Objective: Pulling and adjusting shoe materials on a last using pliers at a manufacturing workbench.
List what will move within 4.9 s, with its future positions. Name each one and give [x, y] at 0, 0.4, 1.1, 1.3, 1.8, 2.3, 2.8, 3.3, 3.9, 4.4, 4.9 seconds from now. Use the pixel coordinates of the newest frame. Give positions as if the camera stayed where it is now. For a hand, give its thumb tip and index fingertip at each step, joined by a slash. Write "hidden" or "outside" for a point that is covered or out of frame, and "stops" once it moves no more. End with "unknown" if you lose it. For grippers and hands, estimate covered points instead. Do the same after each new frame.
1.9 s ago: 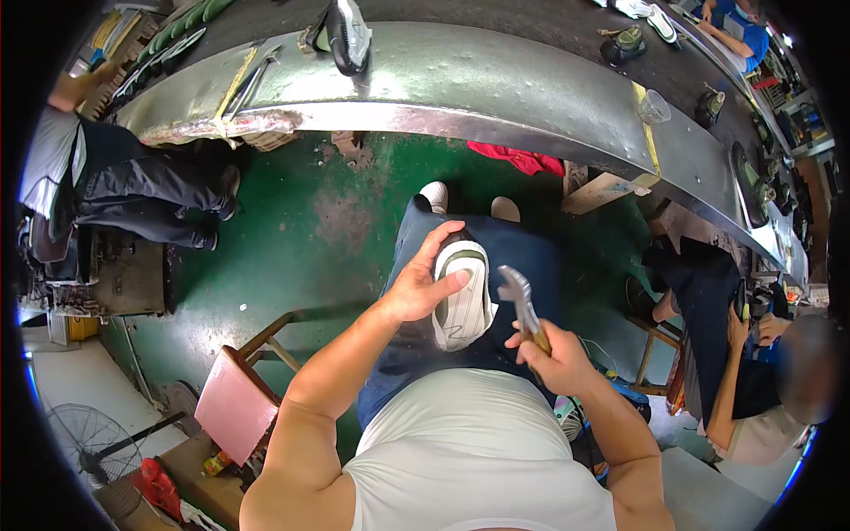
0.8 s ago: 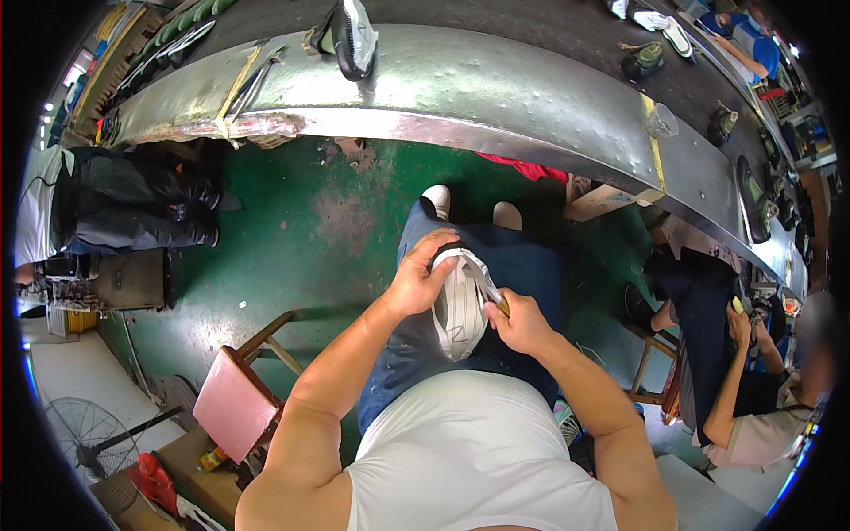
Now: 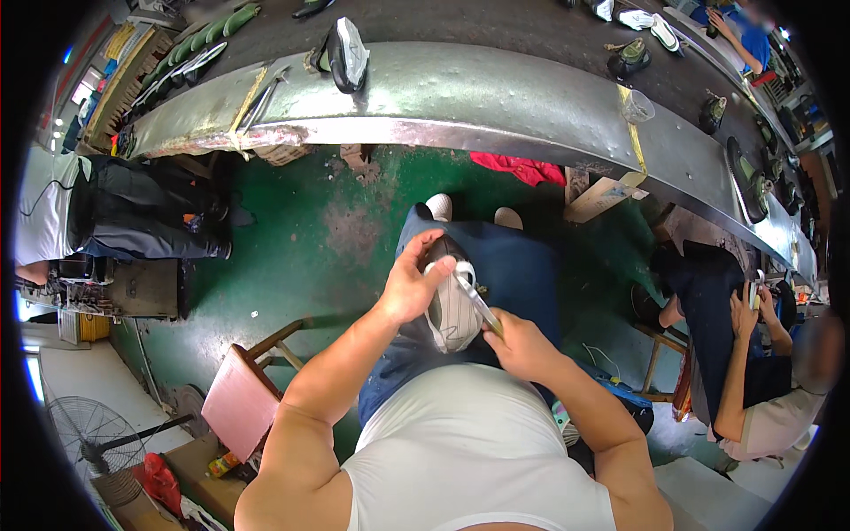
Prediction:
metal lasting pliers: [478, 303] [543, 304] [569, 323] [527, 331] [519, 325] [503, 340] [530, 316] [547, 294] [517, 320] [562, 327] [536, 332]
black shoe on green last: [450, 295] [475, 283] [502, 306] [502, 307] [510, 303] [505, 294] [516, 296] [516, 295] [509, 301] [511, 280] [511, 302]
left hand: [450, 262]/[439, 234] [485, 340]/[473, 270] [501, 288]/[495, 276] [484, 308]/[494, 283] [484, 345]/[485, 297] [469, 290]/[473, 287] [492, 312]/[492, 283] [498, 322]/[515, 293] [490, 341]/[481, 289] [510, 295]/[515, 245] [486, 314]/[485, 306]
right hand: [490, 340]/[488, 323] [532, 332]/[541, 321] [553, 349]/[554, 336] [529, 352]/[533, 344] [545, 345]/[544, 329] [511, 361]/[516, 348] [537, 337]/[541, 325] [540, 310]/[549, 311] [525, 336]/[535, 341] [547, 352]/[545, 337] [542, 359]/[541, 341]

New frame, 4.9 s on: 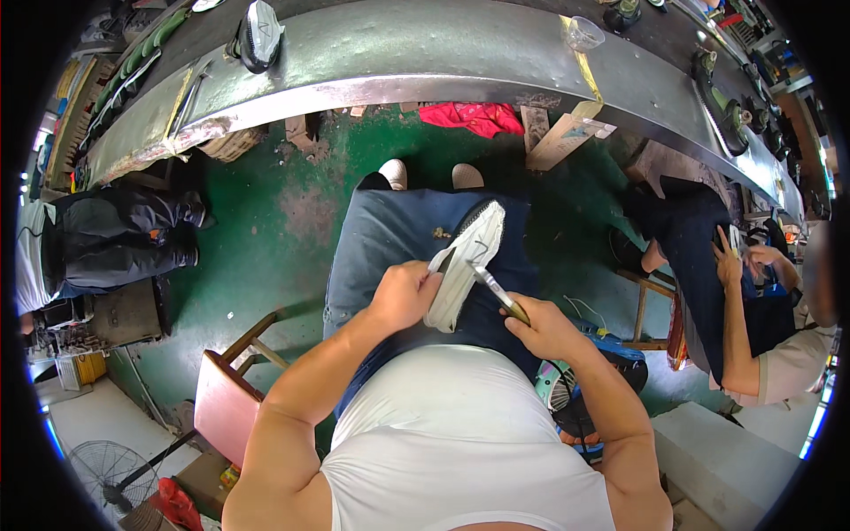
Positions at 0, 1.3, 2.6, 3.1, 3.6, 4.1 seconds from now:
metal lasting pliers: [498, 292] [476, 265] [482, 271] [506, 276] [499, 268] [501, 246]
black shoe on green last: [466, 262] [461, 255] [464, 262] [440, 244] outside outside
left hand: [440, 278]/[438, 271] [451, 261]/[439, 229] [450, 289]/[436, 243] [419, 268]/[416, 231] outside [266, 12]/[257, 6]
right hand: [509, 322]/[505, 301] [471, 290]/[471, 286] [487, 286]/[501, 286] [509, 287]/[500, 298] [507, 273]/[493, 289] [510, 248]/[494, 268]

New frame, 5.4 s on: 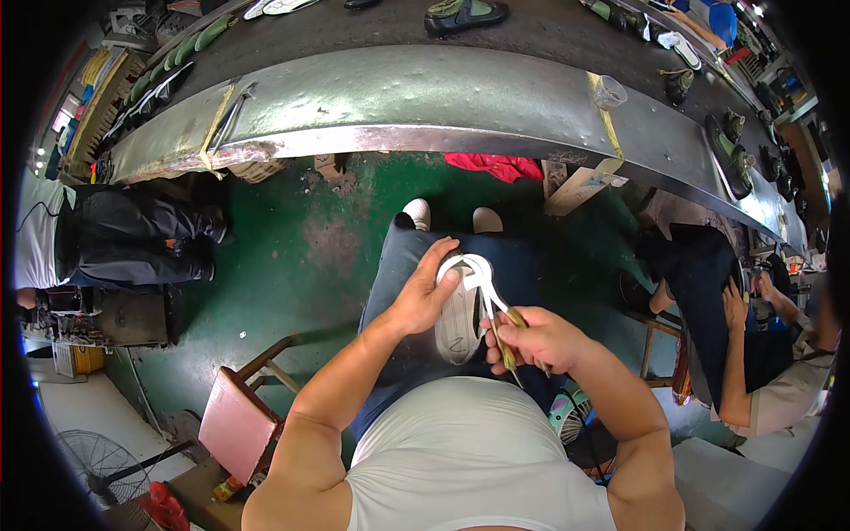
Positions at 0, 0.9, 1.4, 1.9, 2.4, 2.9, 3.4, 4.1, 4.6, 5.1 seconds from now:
metal lasting pliers: [493, 305] [475, 304] [548, 320] [576, 247] [516, 282] [509, 266] [503, 267] [495, 295] [487, 279] [514, 284]
black shoe on green last: [461, 308] [452, 307] [476, 306] [471, 298] [486, 283] [479, 290] [470, 283] [465, 336] [467, 329] [472, 284]
left hand: [457, 275]/[455, 244] [449, 277]/[447, 248] [478, 358]/[470, 301] [475, 312]/[467, 259] [493, 278]/[496, 220] [488, 276]/[483, 227] [476, 265]/[471, 220] [480, 374]/[448, 298] [484, 358]/[449, 294] [470, 292]/[450, 244]
right hand: [498, 327]/[485, 331] [491, 331]/[495, 315] [528, 340]/[533, 327] [560, 278]/[558, 269] [523, 309]/[525, 291] [512, 286]/[525, 289] [512, 293]/[516, 289] [479, 319]/[478, 306] [475, 302]/[473, 293] [494, 286]/[496, 290]

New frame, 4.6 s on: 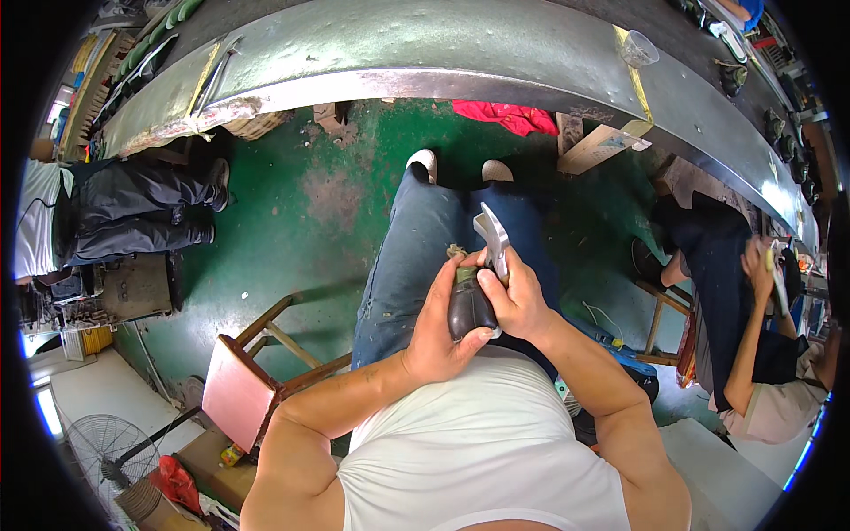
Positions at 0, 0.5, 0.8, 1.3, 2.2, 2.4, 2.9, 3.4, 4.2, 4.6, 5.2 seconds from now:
metal lasting pliers: [495, 246] [525, 250] [527, 265] [537, 294] [511, 280] [529, 283] [528, 252] [524, 285] [532, 290] [522, 276] [515, 266]
black shoe on green last: [471, 300] [479, 248] [483, 270] [493, 270] [496, 262] [506, 263] [498, 268] [501, 261] [496, 267] [501, 267] [491, 269]
left hand: [490, 334]/[452, 262] [477, 257]/[455, 203] [466, 245]/[464, 225] [474, 312]/[474, 261] [465, 260]/[466, 245] [488, 279]/[495, 245] [476, 290]/[471, 257] [474, 315]/[467, 261] [483, 262]/[479, 240] [483, 256]/[476, 258] [469, 235]/[484, 245]
right hand: [481, 271]/[479, 261] [503, 252]/[505, 255] [497, 284]/[506, 276] [538, 315]/[543, 303] [521, 308]/[530, 298] [535, 304]/[546, 299] [530, 270]/[539, 276] [524, 308]/[526, 311] [535, 323]/[533, 317] [526, 303]/[526, 299] [526, 288]/[538, 285]

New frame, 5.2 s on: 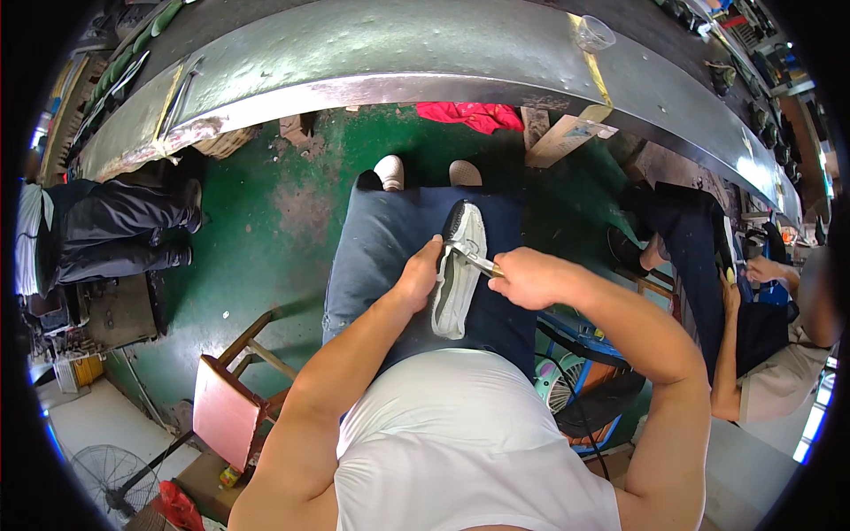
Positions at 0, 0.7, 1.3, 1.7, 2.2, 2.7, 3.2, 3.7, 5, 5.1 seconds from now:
metal lasting pliers: [481, 264] [467, 274] [483, 224] [492, 241] [470, 289] [486, 309] [475, 318] [488, 328] [505, 247] [512, 255]
left hand: [434, 237]/[450, 246] [441, 238]/[446, 235] [462, 244]/[442, 240] [462, 249]/[442, 244] [465, 251]/[452, 245] [463, 260]/[446, 249] [463, 270]/[444, 240] [462, 290]/[434, 244] [456, 293]/[425, 247] [452, 283]/[426, 245]
right hand: [493, 285]/[507, 282] [468, 295]/[464, 303] [488, 246]/[496, 261] [501, 268]/[511, 272] [503, 305]/[500, 284] [496, 328]/[502, 316] [499, 327]/[502, 317] [505, 347]/[511, 343] [506, 243]/[502, 268] [515, 252]/[504, 276]

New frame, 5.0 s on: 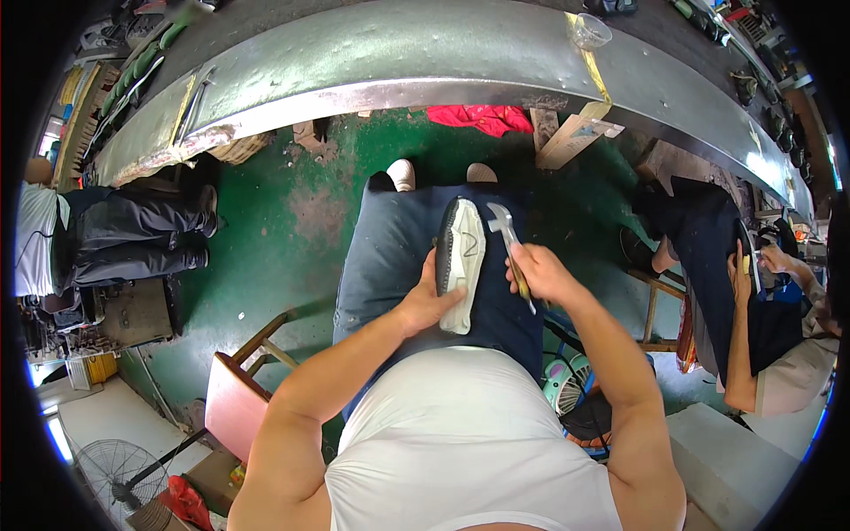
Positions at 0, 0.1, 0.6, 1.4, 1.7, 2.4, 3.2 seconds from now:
metal lasting pliers: [513, 250] [520, 258] [519, 259] [524, 72] [520, 77] [539, 94] [535, 99]
black shoe on green last: [460, 264] [459, 261] [423, 99] outside outside outside outside
left hand: [464, 295]/[435, 249] [460, 284]/[435, 248] [381, 92]/[438, 93] outside outside outside outside
right hand: [513, 245]/[510, 270] [523, 255]/[512, 278] [519, 272]/[523, 286] [542, 84]/[553, 67] [536, 89]/[547, 70] [550, 101]/[562, 82] [537, 99]/[554, 88]

